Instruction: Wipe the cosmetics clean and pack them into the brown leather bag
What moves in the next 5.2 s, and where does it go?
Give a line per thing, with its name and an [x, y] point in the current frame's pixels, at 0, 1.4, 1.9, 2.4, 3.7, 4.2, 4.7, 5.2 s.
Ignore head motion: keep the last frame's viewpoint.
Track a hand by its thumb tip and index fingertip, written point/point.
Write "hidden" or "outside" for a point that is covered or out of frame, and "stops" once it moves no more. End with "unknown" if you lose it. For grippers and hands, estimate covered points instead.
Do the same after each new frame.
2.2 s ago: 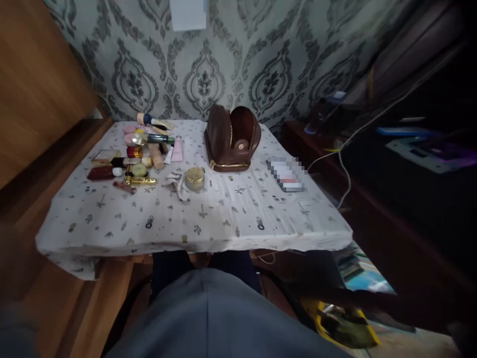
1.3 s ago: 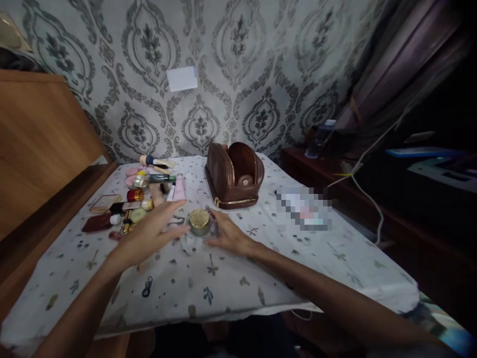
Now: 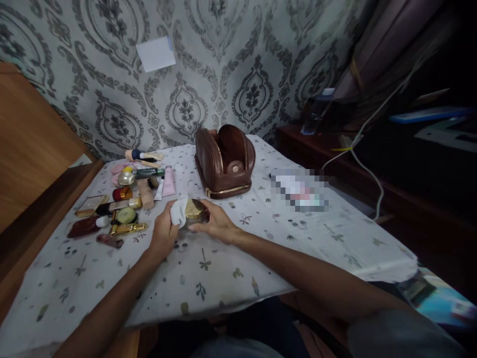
frosted jar with gold lid: [195, 213] [188, 214] [199, 203] [232, 130] [221, 143] [216, 149] [221, 153] [228, 152]
white wipe: [179, 212] [181, 227] [186, 238] [185, 218] [199, 220] [200, 224] [200, 222] [202, 218]
left hand: [177, 217]/[182, 204] [199, 227]/[192, 224] [194, 223]/[190, 220] [191, 216]/[188, 217] [192, 212]/[188, 207] stops
right hand: [187, 229]/[190, 208] [198, 216]/[199, 206] [197, 218]/[206, 188] [237, 127]/[246, 124] [220, 151]/[221, 141] [210, 148]/[214, 146] [213, 148]/[216, 146] [232, 183]/[228, 179]

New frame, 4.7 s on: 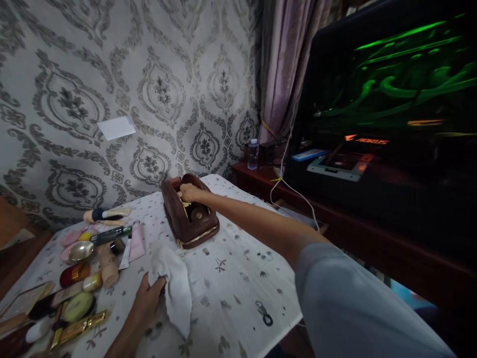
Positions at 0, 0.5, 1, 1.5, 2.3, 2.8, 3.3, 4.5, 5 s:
rounded frosted jar with shiny gold lid: [81, 252] [81, 252] [81, 252] [81, 252] [131, 267] [163, 276] hidden [169, 277] [171, 280]
white wipe: [174, 284] [174, 279] [165, 285] [152, 272] [74, 234] [140, 276] [176, 288] [154, 280] [156, 285]
left hand: [164, 274]/[161, 271] [163, 274]/[161, 267] [161, 269]/[163, 261] [150, 266]/[155, 256] [88, 239]/[80, 229] [150, 264]/[153, 262] [185, 296]/[178, 259] [164, 280]/[157, 270] [162, 289]/[160, 259]
right hand: [177, 199]/[180, 195] [197, 232]/[194, 228] [172, 285]/[157, 270] [158, 266]/[158, 267] [156, 272]/[154, 273] [153, 309]/[157, 256] [169, 299]/[157, 281] [161, 299]/[159, 275] [156, 307]/[159, 269]

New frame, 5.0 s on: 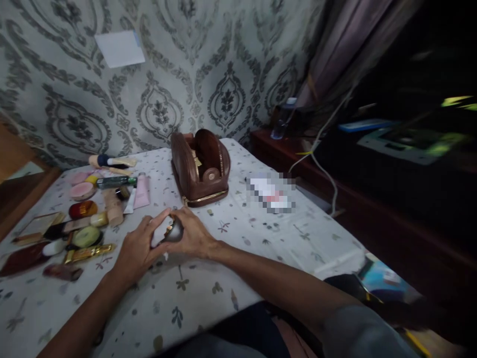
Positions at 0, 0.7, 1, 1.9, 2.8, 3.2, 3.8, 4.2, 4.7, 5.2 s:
rounded frosted jar with shiny gold lid: [173, 230] [175, 234] [175, 230] [170, 239] [175, 222] [167, 220] [169, 222] [165, 227] [167, 231] [168, 225]
white wipe: [160, 232] [165, 239] [163, 239] [159, 234] [158, 230] [149, 222] [159, 230] [150, 234] [155, 228] [159, 230]
left hand: [166, 236]/[165, 210] [164, 244]/[177, 229] [159, 244]/[175, 228] [165, 230]/[164, 218] [157, 229]/[164, 210] [148, 224]/[144, 205] [158, 230]/[163, 207] [150, 223]/[151, 210] [156, 225]/[163, 217] [157, 228]/[167, 220]
right hand: [159, 249]/[163, 219] [158, 258]/[165, 232] [162, 254]/[162, 230] [158, 260]/[159, 223] [157, 241]/[168, 221] [160, 231]/[163, 214] [162, 229]/[165, 215] [160, 237]/[161, 217] [176, 239]/[167, 220] [175, 230]/[169, 219]

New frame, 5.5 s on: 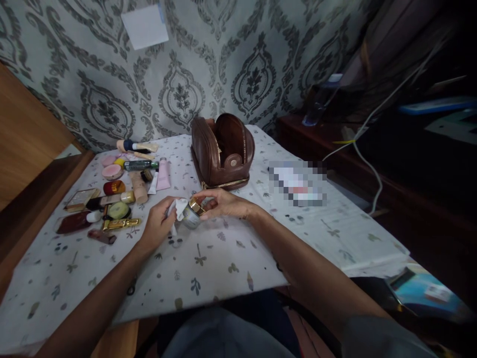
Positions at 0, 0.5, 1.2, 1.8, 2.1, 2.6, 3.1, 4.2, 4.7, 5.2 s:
rounded frosted jar with shiny gold lid: [192, 211] [194, 215] [194, 207] [192, 205] [191, 207] [189, 206] [187, 205] [195, 200] [194, 202] [185, 196]
left hand: [177, 208]/[185, 202] [180, 210]/[187, 206] [181, 214]/[192, 203] [178, 212]/[189, 200] [175, 209]/[188, 197] [173, 207]/[184, 196] [172, 206]/[183, 194] [182, 215]/[198, 205] [183, 215]/[186, 191] [173, 204]/[177, 196]
right hand: [201, 220]/[190, 200] [197, 216]/[192, 206] [192, 208]/[192, 204] [192, 212]/[191, 200] [194, 220]/[190, 195] [193, 219]/[189, 194] [192, 219]/[188, 193] [192, 193]/[197, 198] [195, 193]/[193, 203] [188, 209]/[191, 188]

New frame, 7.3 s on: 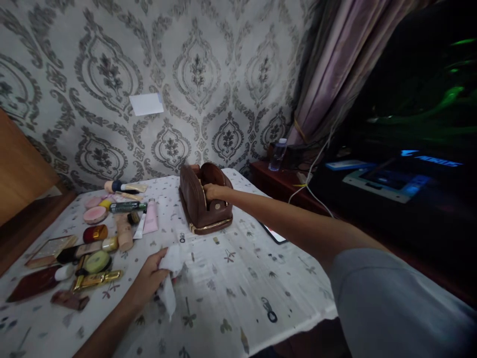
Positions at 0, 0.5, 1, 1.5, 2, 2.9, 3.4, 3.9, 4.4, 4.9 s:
white wipe: [171, 271] [169, 269] [168, 262] [157, 260] [161, 270] [100, 215] [108, 218] [117, 221] [145, 260] [151, 257]
round jar with pink lid: [95, 215] [95, 215] [95, 215] [95, 215] [95, 215] hidden hidden [123, 221] [162, 252] [163, 256]
left hand: [170, 270]/[181, 257] [169, 271]/[179, 260] [166, 266]/[174, 254] [164, 256]/[167, 257] [159, 264]/[160, 263] [97, 219]/[104, 212] [111, 212]/[96, 211] [129, 218]/[129, 216] [152, 250]/[158, 252] [155, 253]/[162, 237]

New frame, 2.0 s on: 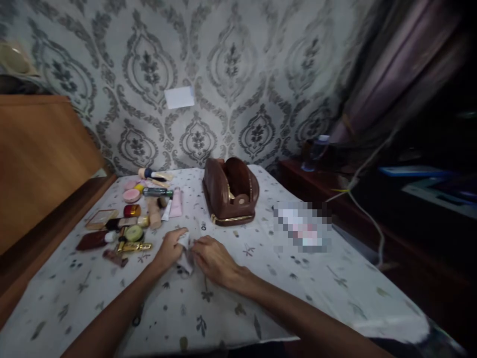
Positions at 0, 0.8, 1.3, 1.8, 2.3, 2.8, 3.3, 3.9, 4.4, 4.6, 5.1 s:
white wipe: [184, 252] [136, 198] [143, 201] [150, 204] [171, 241] [176, 239] [183, 241] [172, 241] [168, 259] [174, 261] [169, 245]
round jar with pink lid: [132, 196] hidden hidden [155, 205] [185, 236] [186, 240] [191, 241] [186, 239] [190, 236] [188, 237] [184, 242]
left hand: [183, 246]/[184, 245] [134, 201]/[139, 195] [143, 196]/[131, 194] [160, 202]/[159, 201] [177, 233]/[182, 235] [180, 236]/[186, 223] [181, 247]/[193, 239] [176, 238]/[184, 232] [180, 241]/[178, 239] [182, 238]/[178, 236] [173, 229]/[173, 221]
right hand: [196, 254]/[193, 259] [184, 246]/[181, 251] [183, 246]/[180, 251] [177, 250]/[181, 227] [180, 250]/[186, 222] [180, 252]/[184, 224] [179, 253]/[185, 231] [180, 252]/[185, 232] [182, 248]/[188, 227] [184, 250]/[185, 227] [180, 255]/[181, 226]

